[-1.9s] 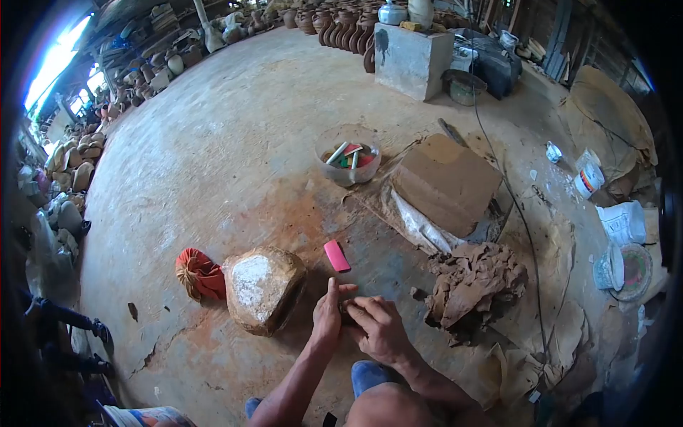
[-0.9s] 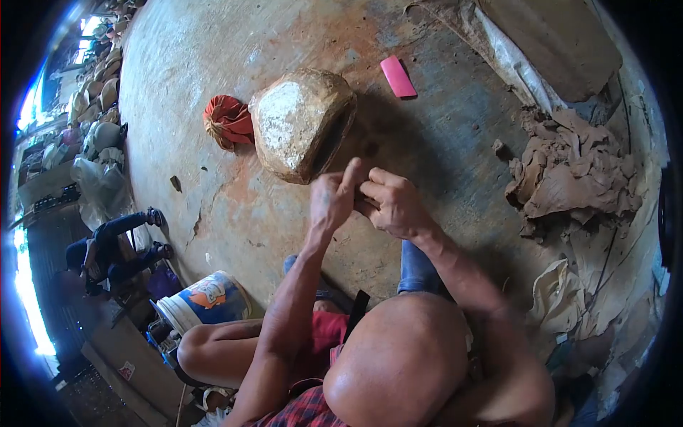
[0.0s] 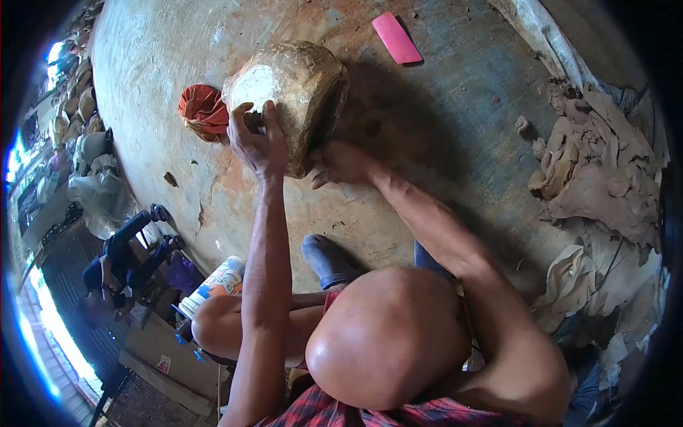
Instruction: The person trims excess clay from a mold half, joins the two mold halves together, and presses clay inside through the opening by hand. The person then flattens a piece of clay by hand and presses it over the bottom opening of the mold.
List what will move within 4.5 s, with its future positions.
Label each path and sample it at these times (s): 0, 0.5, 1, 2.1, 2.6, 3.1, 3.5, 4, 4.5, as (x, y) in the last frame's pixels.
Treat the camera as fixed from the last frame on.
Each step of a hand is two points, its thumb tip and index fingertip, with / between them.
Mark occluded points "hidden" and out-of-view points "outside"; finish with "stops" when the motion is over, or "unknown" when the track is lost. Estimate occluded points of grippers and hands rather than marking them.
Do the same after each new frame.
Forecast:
small lump of dark clay: (254, 122) (255, 121) (255, 121) (255, 122) (255, 123) (261, 120) (300, 73) (322, 103) (392, 139)
left hand: (271, 105)/(254, 107) (269, 103)/(254, 108) (270, 106)/(257, 112) (270, 107)/(258, 112) (268, 106)/(256, 111) (231, 98)/(265, 94) (261, 26)/(296, 18) (298, 56)/(319, 84) (329, 143)/(349, 158)
right hand: (310, 186)/(299, 165) (302, 196)/(303, 175) (297, 192)/(309, 179) (310, 167)/(317, 152) (304, 171)/(311, 168) (322, 130)/(339, 123) (293, 100)/(278, 60) (299, 136)/(305, 99) (387, 152)/(390, 130)

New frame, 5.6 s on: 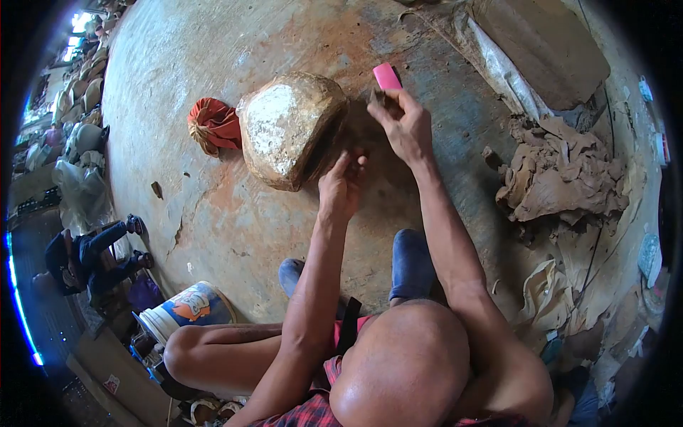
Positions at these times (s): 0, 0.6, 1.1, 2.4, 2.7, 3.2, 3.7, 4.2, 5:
small lump of dark clay: (379, 98) (327, 58) (312, 65) (318, 66) stops
left hand: (346, 152)/(353, 148) (335, 124)/(341, 123) (362, 129)/(360, 124) (356, 128)/(365, 127) (359, 126)/(370, 125) (352, 135)/(363, 127) (360, 134)/(338, 121) (362, 134)/(339, 121) (359, 132)/(372, 129)
right hand: (368, 107)/(378, 95) (313, 62)/(326, 51) (300, 68)/(310, 65) (304, 66)/(316, 67) (306, 67)/(317, 68) stops

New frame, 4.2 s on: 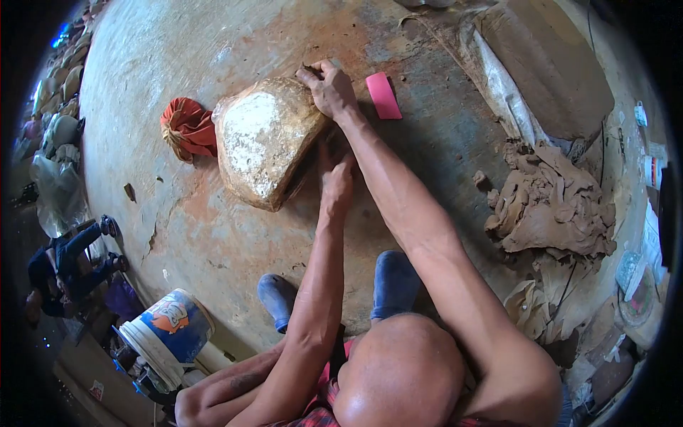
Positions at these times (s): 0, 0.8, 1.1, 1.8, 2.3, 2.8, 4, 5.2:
oblong slab of brown clay: hidden hidden hidden hidden (571, 212) (573, 221) (449, 230) hidden
left hand: (350, 153)/(324, 134) (346, 148)/(360, 145) (351, 152)/(344, 136) (546, 274)/(584, 207) (571, 255)/(598, 187) (563, 248)/(596, 203) (459, 222)/(469, 222) (267, 153)/(253, 103)
right hand: (293, 72)/(308, 70) (295, 71)/(309, 71) (309, 76)/(324, 68) (599, 234)/(627, 238) (590, 216)/(594, 221) (593, 228)/(599, 226) (425, 280)/(474, 189) (392, 154)/(434, 128)

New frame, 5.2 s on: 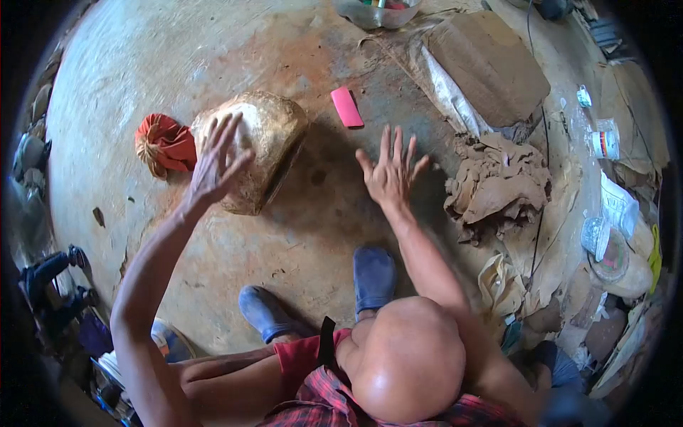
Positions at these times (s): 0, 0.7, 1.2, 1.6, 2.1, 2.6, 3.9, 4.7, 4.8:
oblong slab of brown clay: hidden (386, 155) (378, 160) hidden hidden hidden (350, 211) hidden hidden
left hand: (253, 154)/(239, 110) (249, 167)/(236, 127) stops
right hand: (359, 153)/(392, 129) (367, 113)/(406, 91) (365, 117)/(402, 95) (343, 189)/(377, 149) (352, 188)/(370, 151) (353, 196)/(371, 161) (360, 223)/(348, 202) (332, 143)/(348, 94) (330, 148)/(346, 99)

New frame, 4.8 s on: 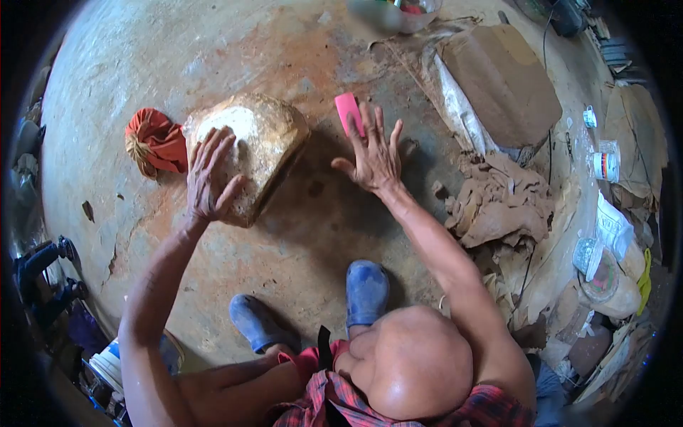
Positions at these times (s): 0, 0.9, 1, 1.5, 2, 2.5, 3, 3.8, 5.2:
right hand: (331, 162)/(352, 110) (363, 123)/(401, 66) (353, 132)/(375, 86) (366, 109)/(392, 62) (359, 142)/(374, 97) (337, 148)/(357, 86) (325, 174)/(340, 117) (354, 137)/(381, 99) (353, 138)/(377, 97)

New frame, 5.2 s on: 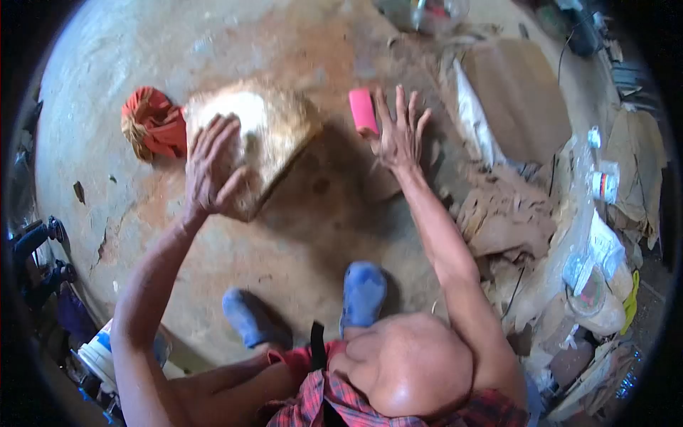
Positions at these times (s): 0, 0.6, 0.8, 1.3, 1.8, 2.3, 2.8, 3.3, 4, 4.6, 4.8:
oblong slab of brown clay: (397, 171) (405, 162) (407, 165) (409, 162) (400, 171) (400, 171) (400, 171) (409, 164) (416, 170) (401, 166) (398, 166)
left hand: (247, 172)/(236, 123) (246, 170)/(236, 122) (246, 172)/(235, 123) (247, 170)/(237, 121) (245, 168)/(236, 120) (247, 170)/(235, 121) (248, 169)/(235, 122) (253, 170)/(235, 113) (210, 278)/(185, 202) (255, 219)/(215, 176) (252, 217)/(215, 174)
right hand: (367, 137)/(394, 96) (337, 146)/(363, 104) (328, 154)/(359, 112) (348, 146)/(383, 105) (379, 131)/(414, 96) (415, 103)/(450, 79) (373, 127)/(401, 87) (341, 142)/(365, 105) (358, 149)/(393, 111) (428, 140)/(444, 132) (426, 139)/(438, 136)

